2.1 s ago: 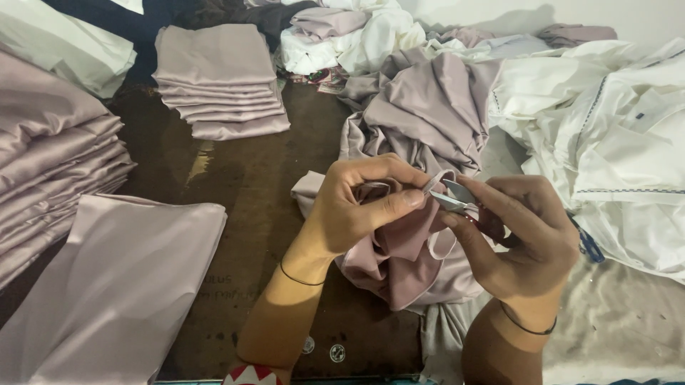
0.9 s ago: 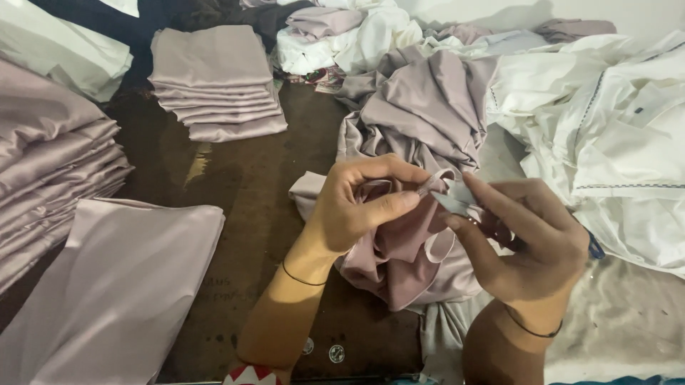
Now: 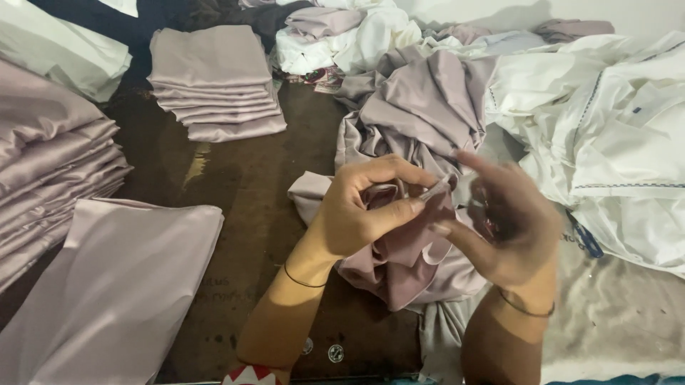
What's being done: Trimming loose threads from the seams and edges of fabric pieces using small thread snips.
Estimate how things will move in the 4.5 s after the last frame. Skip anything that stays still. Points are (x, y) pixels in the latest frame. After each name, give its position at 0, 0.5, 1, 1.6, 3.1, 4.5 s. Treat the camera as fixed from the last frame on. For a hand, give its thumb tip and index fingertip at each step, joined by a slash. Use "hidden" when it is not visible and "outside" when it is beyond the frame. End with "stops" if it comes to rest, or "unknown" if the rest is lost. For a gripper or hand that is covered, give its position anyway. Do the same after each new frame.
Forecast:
small metal thread snips: (487, 214) (640, 190) (617, 182) (648, 173) (580, 147) (641, 171)
mauve satin piece with pink inner side: (405, 248) (422, 245) (434, 243) (429, 214) (412, 235) (433, 219)
left hand: (421, 201)/(435, 183) (391, 186)/(400, 170) (444, 220)/(433, 221) (364, 152)/(371, 149) (399, 168)/(401, 167) (400, 187)/(400, 178)
right hand: (435, 221)/(455, 166) (574, 162)/(584, 172) (571, 149)/(578, 175) (581, 149)/(598, 159) (566, 125)/(565, 170) (581, 137)/(583, 155)

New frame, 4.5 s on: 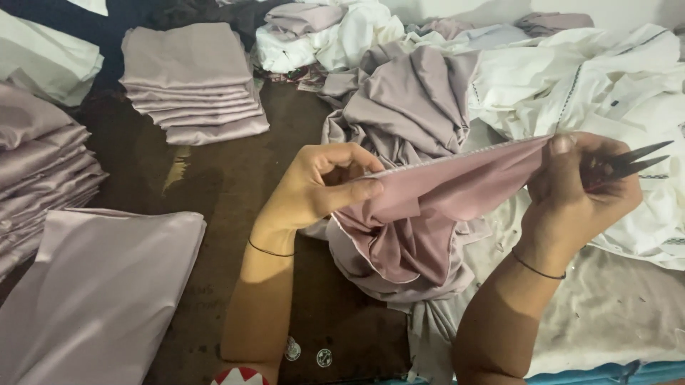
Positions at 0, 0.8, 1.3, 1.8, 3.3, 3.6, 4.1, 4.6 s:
small metal thread snips: (621, 166) (503, 191) (452, 195) (454, 193) (565, 174) (494, 183) (469, 170) (536, 160)
mauve satin piece with pink inner side: (417, 219) (396, 234) (398, 238) (397, 239) (395, 208) (386, 227) (390, 236) (410, 230)
left hand: (383, 188)/(383, 179) (389, 164)/(398, 136) (400, 180)/(415, 161) (406, 183)/(420, 165) (338, 123)/(341, 139) (387, 146)/(389, 159) (418, 165)/(415, 166) (398, 176)/(410, 165)
right hand: (562, 133)/(564, 151) (468, 181)/(478, 142) (434, 200)/(447, 174) (437, 199)/(449, 172) (514, 149)/(518, 154) (439, 186)/(440, 157) (422, 185)/(421, 166) (479, 165)/(484, 174)

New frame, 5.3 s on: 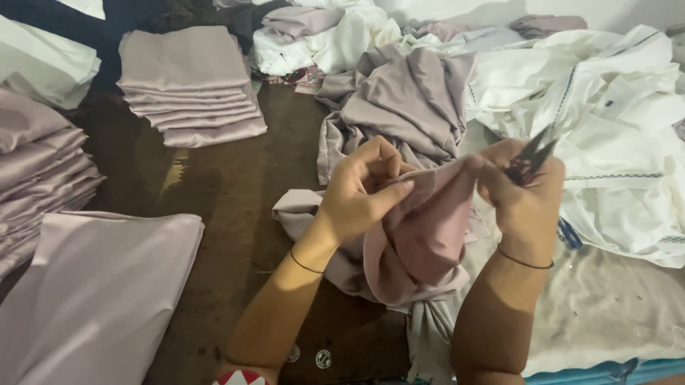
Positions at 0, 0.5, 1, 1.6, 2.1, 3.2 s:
small metal thread snips: (529, 163) (588, 167) (635, 166) (633, 168) hidden (502, 222)
mauve satin piece with pink inner side: (409, 235) (422, 233) (419, 214) (422, 233) (392, 278) (390, 274)
left hand: (410, 183)/(391, 180) (383, 210)/(398, 199) (337, 176)/(342, 179) (339, 220)/(343, 220) (345, 208)/(361, 196) (306, 223)/(305, 217)
right hand: (473, 157)/(492, 183) (531, 138)/(529, 161) (591, 133)/(591, 160) (591, 136)/(592, 172) (648, 186)/(639, 200) (492, 209)/(487, 220)

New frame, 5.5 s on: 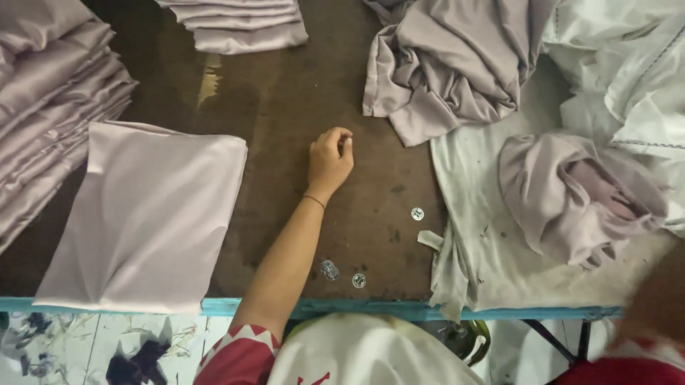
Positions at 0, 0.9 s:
crumpled mauve satin piece: (455, 62) (452, 40)
left hand: (348, 140)/(351, 137) (346, 131)/(334, 109)

